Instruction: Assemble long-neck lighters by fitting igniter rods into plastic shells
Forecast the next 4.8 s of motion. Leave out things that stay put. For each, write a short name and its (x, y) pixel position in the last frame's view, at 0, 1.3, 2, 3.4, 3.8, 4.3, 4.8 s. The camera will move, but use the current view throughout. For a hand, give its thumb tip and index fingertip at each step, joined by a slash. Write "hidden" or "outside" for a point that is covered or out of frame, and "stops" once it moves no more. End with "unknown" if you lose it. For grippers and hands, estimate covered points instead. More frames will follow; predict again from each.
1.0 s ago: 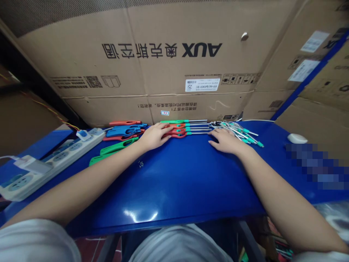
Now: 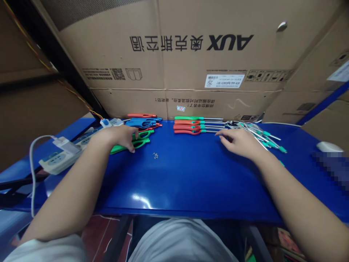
green lighter shell base half: (130, 147) (186, 162) (194, 156) (197, 161) (191, 161) (188, 158) (190, 157)
green lighter shell cover half: (130, 145) (187, 158) (192, 149) (188, 148) stops
metal igniter rod with teal tip and wires: hidden hidden hidden hidden (262, 125) (213, 143) (213, 145)
left hand: (133, 151)/(136, 139) (184, 167)/(190, 160) (183, 160)/(187, 144) (188, 168)/(185, 160) (182, 168)/(179, 161) (189, 161)/(185, 150) (189, 157)/(188, 156)
right hand: (222, 137)/(216, 136) (197, 170)/(196, 160) (208, 146)/(209, 149) (260, 137)/(261, 135) (256, 124)/(258, 124) (211, 146)/(211, 144) (211, 149)/(206, 145)

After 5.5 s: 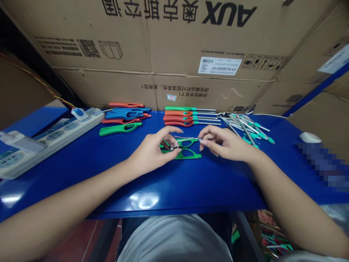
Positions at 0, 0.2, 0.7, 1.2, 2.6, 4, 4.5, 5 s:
metal igniter rod with teal tip and wires: (204, 140) (204, 145) (205, 155) (204, 155) (204, 154) (203, 156) stops
left hand: (180, 150)/(183, 135) (180, 148)/(183, 135) (180, 149)/(181, 148) (179, 153)/(182, 152) (176, 160)/(181, 154) (176, 158)/(177, 154) (175, 160)/(180, 152) (172, 159)/(179, 152)
right hand: (202, 143)/(200, 141) (201, 146)/(200, 146) (202, 159)/(199, 157) (203, 156)/(204, 157) (197, 159)/(197, 155) (193, 160)/(198, 159) (193, 160)/(198, 159) (192, 163)/(199, 161)

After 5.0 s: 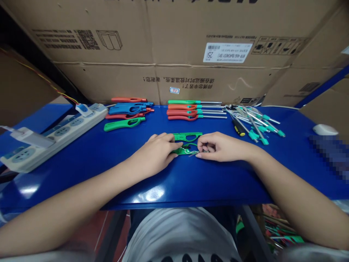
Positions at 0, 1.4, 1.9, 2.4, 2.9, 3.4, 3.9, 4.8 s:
green lighter shell base half: (183, 151) (187, 150) (186, 151) (188, 151) stops
metal igniter rod with teal tip and wires: (207, 151) (217, 146) (209, 148) stops
left hand: (176, 154)/(184, 147) (182, 155)/(188, 148) (182, 154)/(188, 149) (184, 154)/(193, 153) (184, 154)/(191, 154) (184, 154)/(191, 154) (183, 155)/(197, 153) (181, 156)/(198, 152)
right hand: (198, 157)/(204, 155) (193, 146)/(196, 149) (197, 147)/(198, 150) (202, 153)/(198, 151) (201, 150)/(199, 153) (200, 150)/(199, 153) (201, 151)/(199, 154) (203, 150)/(199, 154)

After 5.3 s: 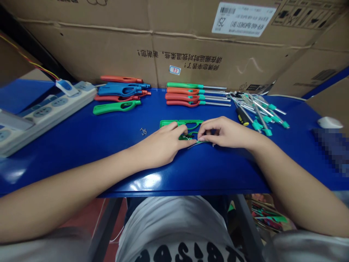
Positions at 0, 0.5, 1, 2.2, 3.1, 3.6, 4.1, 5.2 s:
metal igniter rod with teal tip and wires: (210, 137) (213, 137) (212, 138) (216, 138) (219, 137) (235, 136) stops
left hand: (179, 145)/(197, 141) (179, 145)/(196, 142) (179, 145)/(198, 142) (184, 143)/(191, 142) (182, 144)/(191, 144) (184, 144)/(187, 139) (182, 144)/(185, 141) (184, 144)/(191, 137)
right hand: (201, 139)/(200, 142) (202, 140)/(201, 143) (203, 140)/(202, 143) (204, 142)/(202, 145) (206, 142)/(206, 144) (235, 111)/(233, 111) (276, 112)/(270, 105) (265, 107)/(266, 110)

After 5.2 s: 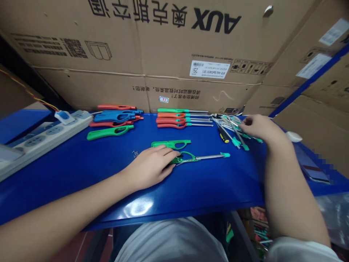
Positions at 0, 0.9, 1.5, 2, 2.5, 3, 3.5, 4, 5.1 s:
green lighter shell base half: (180, 159) (179, 159) (174, 159) (169, 161) (169, 162) (169, 163) (170, 164) (176, 163) (175, 163)
small teal plastic trigger: hidden (202, 141) (194, 146) (181, 158) (180, 159) (179, 160) (179, 160) (181, 160) (182, 159)
right hand: (240, 127)/(241, 129) (203, 141)/(204, 141) (197, 150)/(199, 150) (188, 158)/(188, 161) (187, 161)/(189, 165) stops

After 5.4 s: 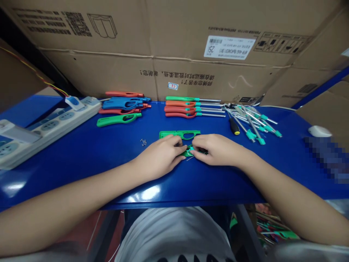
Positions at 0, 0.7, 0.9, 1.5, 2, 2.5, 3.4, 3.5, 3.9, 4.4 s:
metal igniter rod with teal tip and wires: (222, 148) (222, 148) (222, 148) (222, 148) (222, 148) (222, 148) (222, 148) (222, 148) (222, 148) (206, 154)
small white plastic lighter part: hidden hidden hidden hidden hidden hidden hidden (246, 112) (206, 111) (180, 136)
left hand: (185, 156)/(188, 151) (180, 159)/(178, 159) (182, 158)/(179, 156) (182, 158)/(179, 156) (182, 157)/(180, 155) (183, 156)/(185, 149) (183, 156)/(194, 151) (183, 156)/(194, 150) (189, 139)/(188, 127) (190, 135)/(186, 140)
right hand: (192, 152)/(200, 155) (190, 152)/(201, 152) (192, 153)/(201, 153) (192, 153)/(200, 154) (192, 149)/(199, 154) (192, 150)/(198, 153) (240, 114)/(242, 113) (243, 113)/(243, 113) (212, 115)/(212, 114) (195, 158)/(191, 156)

